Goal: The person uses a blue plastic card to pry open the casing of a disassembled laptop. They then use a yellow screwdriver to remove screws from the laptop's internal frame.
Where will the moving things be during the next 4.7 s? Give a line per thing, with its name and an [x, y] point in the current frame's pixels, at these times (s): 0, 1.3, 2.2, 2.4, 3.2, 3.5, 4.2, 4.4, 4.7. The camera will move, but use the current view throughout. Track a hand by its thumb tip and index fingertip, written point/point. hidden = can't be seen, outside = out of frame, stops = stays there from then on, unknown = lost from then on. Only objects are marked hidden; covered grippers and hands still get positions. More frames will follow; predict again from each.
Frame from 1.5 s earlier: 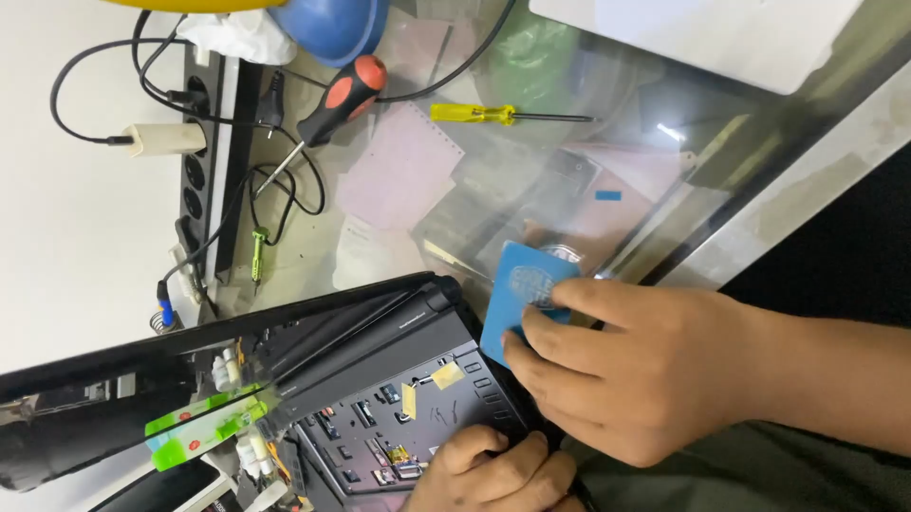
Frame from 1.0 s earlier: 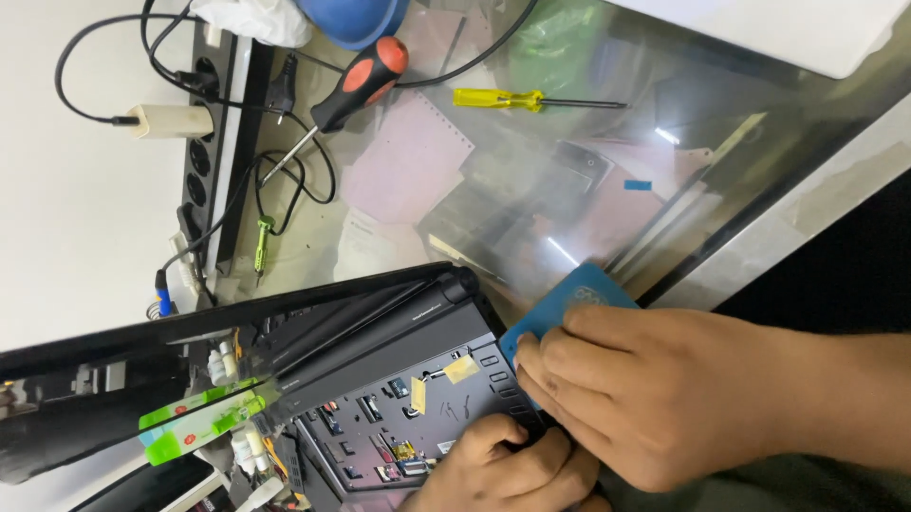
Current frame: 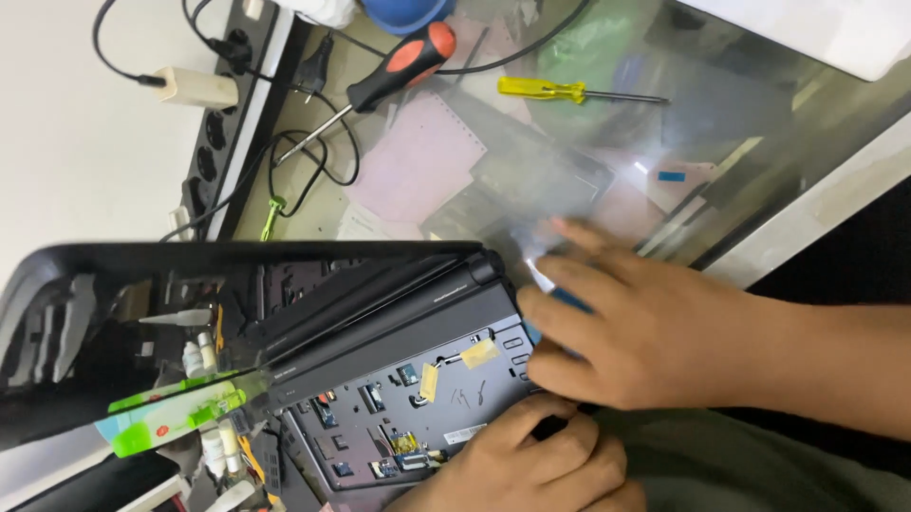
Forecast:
blue plastic card: [561, 303] [562, 337] [568, 281] [570, 269] [565, 267] [564, 287] [563, 294] [559, 294] [562, 283]
left hand: [622, 468]/[617, 477] [531, 440]/[506, 392] [535, 432]/[517, 403] [537, 437]/[515, 402] [514, 352]/[488, 314] [519, 322]/[493, 288] [510, 321]/[490, 294] [518, 324]/[495, 293] [515, 334]/[473, 281]
right hand: [542, 334]/[570, 347] [567, 392]/[537, 338] [535, 345]/[538, 323] [610, 297]/[563, 287] [549, 274]/[553, 248] [549, 294]/[551, 276] [550, 301]/[554, 290] [549, 303]/[543, 305] [537, 297]/[543, 302]

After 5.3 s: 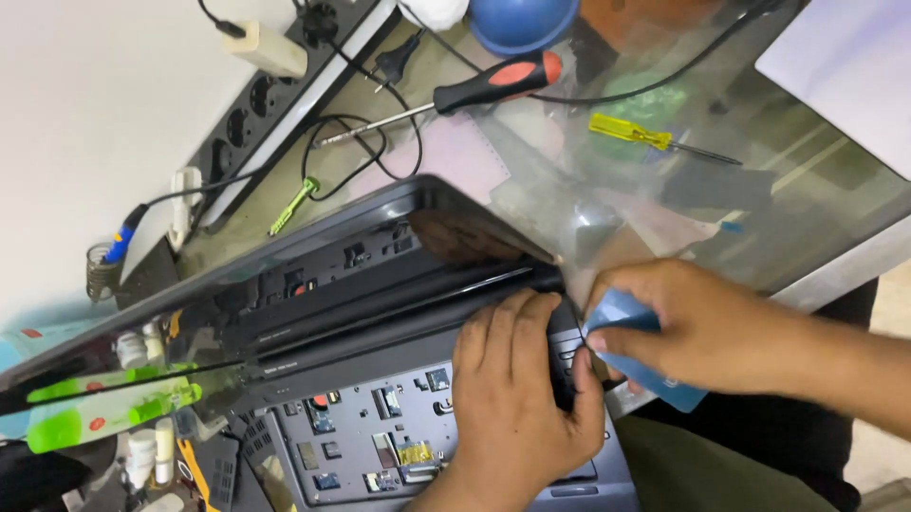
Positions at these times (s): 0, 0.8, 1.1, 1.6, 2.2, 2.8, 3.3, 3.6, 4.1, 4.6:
blue plastic card: [635, 338] [642, 357] [640, 362] [631, 368] [626, 366] [612, 373] [614, 374] [603, 372] [613, 371] [633, 387]
left hand: [582, 354]/[555, 299] [504, 373]/[519, 337] [521, 385]/[515, 343] [494, 397]/[512, 398] [456, 404]/[470, 358] [459, 378]/[459, 351] [453, 384]/[461, 361] [457, 374]/[467, 351] [473, 376]/[453, 342] [484, 366]/[495, 349]
right hand: [588, 338]/[595, 347] [602, 323]/[607, 333] [591, 333]/[600, 345] [592, 348]/[598, 355] [598, 327]/[621, 343] [592, 341]/[599, 343] [595, 344]/[602, 350] [592, 347]/[593, 342] [597, 338]/[606, 345] [604, 346]/[596, 358]

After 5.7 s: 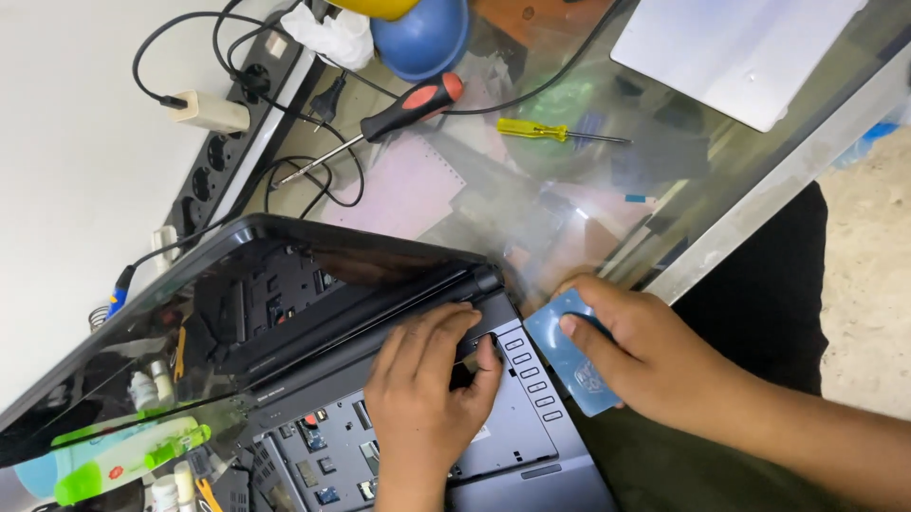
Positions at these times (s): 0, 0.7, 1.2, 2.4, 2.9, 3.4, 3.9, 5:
blue plastic card: [576, 353] [578, 346] hidden [509, 339] [346, 445] [267, 510] [288, 467] [297, 453]
left hand: [480, 331]/[478, 317] [474, 333]/[467, 317] [461, 362]/[446, 335] [252, 477]/[203, 469] [267, 450]/[239, 443] [269, 442]/[225, 438] [252, 461]/[215, 455] [259, 457]/[224, 453]
right hand: [559, 318]/[565, 338] [556, 310]/[539, 316] [547, 364]/[528, 339] [473, 341]/[464, 312] [350, 442]/[329, 438] outside/[285, 511] [309, 471]/[290, 471] [313, 456]/[301, 441]

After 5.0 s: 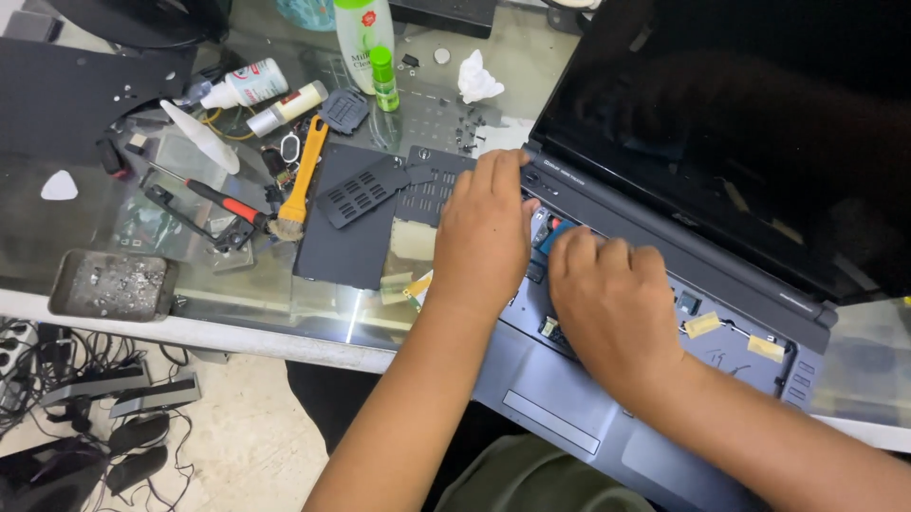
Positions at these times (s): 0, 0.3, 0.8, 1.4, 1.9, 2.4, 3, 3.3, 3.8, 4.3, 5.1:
blue plastic card: [557, 239] [560, 229] [586, 242] [594, 260] [586, 255] [584, 252] [565, 242] [610, 264] [628, 272] [632, 274] [585, 252]
right hand: [588, 259]/[582, 237] [585, 262]/[585, 244] [610, 275]/[607, 258] [620, 286]/[625, 263] [612, 278]/[610, 251] [610, 274]/[605, 248] [599, 254]/[594, 242] [648, 292]/[647, 280] [653, 297]/[654, 280] [661, 300]/[654, 277] [609, 277]/[611, 268]

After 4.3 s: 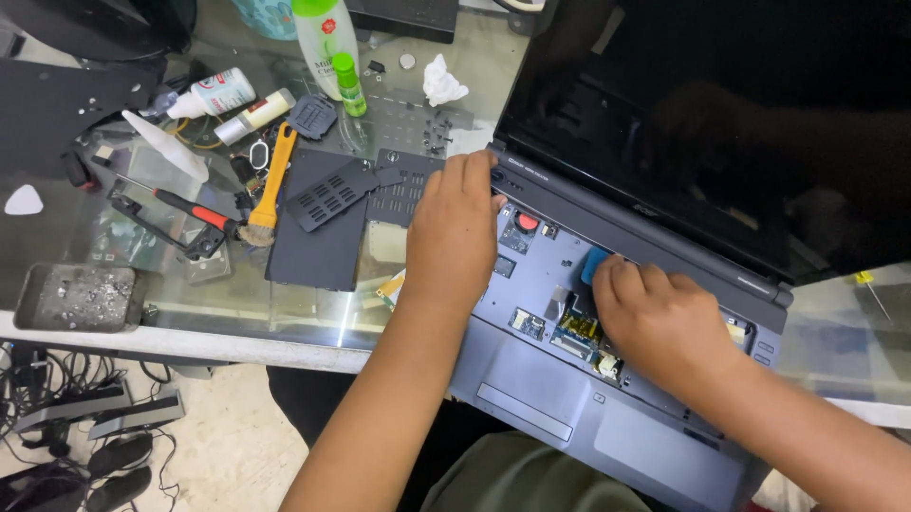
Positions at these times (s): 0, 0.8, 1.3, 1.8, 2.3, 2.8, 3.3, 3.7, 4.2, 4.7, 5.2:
blue plastic card: [595, 266] [549, 247] [566, 249] [583, 250] [575, 249] [574, 252] [559, 242] [590, 273] [576, 256] [635, 284] [627, 274]
left hand: [497, 193]/[488, 165] [493, 192]/[484, 163] [496, 196]/[487, 164] [532, 213]/[536, 167] [544, 210]/[543, 177] [517, 215]/[541, 189] [521, 216]/[539, 193] [538, 213]/[540, 190] stops
right hand: [624, 290]/[616, 268] [573, 269]/[574, 261] [594, 271]/[582, 262] [616, 271]/[606, 255] [598, 282]/[587, 253] [570, 252]/[575, 254] [608, 268]/[589, 268] [554, 282]/[570, 253] [597, 284]/[587, 255] [662, 288]/[643, 275] [663, 285]/[647, 273]

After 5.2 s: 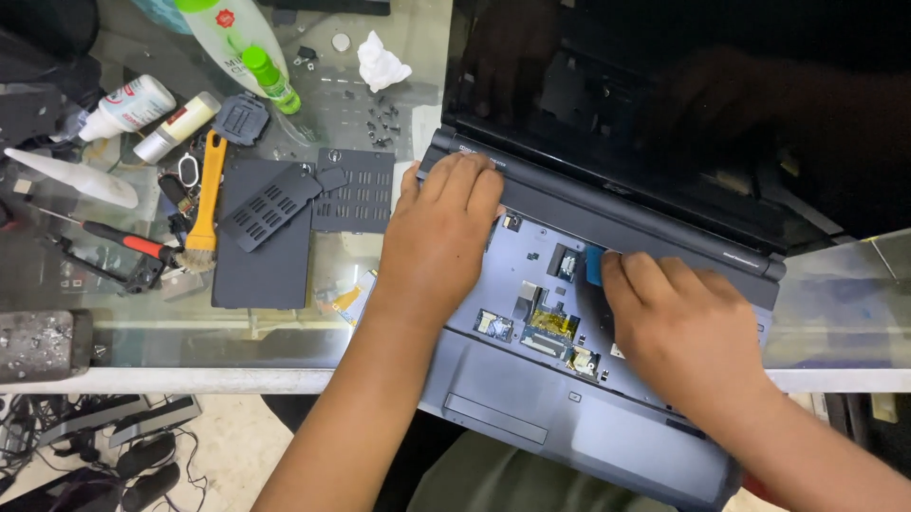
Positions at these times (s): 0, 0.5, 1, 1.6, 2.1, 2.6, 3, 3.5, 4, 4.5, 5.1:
blue plastic card: [595, 266] [563, 252] [558, 254] [652, 290] [664, 303] [720, 320] [640, 280] [621, 272] [610, 270] [608, 270] [589, 261]
left hand: [493, 205]/[491, 184] [472, 207]/[490, 184] [469, 209]/[492, 184] [503, 212]/[495, 187] [558, 238]/[587, 200] [551, 205]/[589, 214] [554, 202]/[589, 212] [563, 202]/[581, 218] [551, 202]/[578, 219] [548, 203]/[571, 220] [563, 229]/[558, 205]
right hand: [634, 277]/[616, 264] [621, 280]/[594, 277] [592, 260]/[582, 257] [673, 283]/[662, 274] [676, 298]/[674, 298] [729, 324]/[721, 313] [663, 288]/[654, 271] [629, 288]/[616, 261] [614, 278]/[606, 260] [603, 266]/[609, 273] [625, 269]/[610, 262]

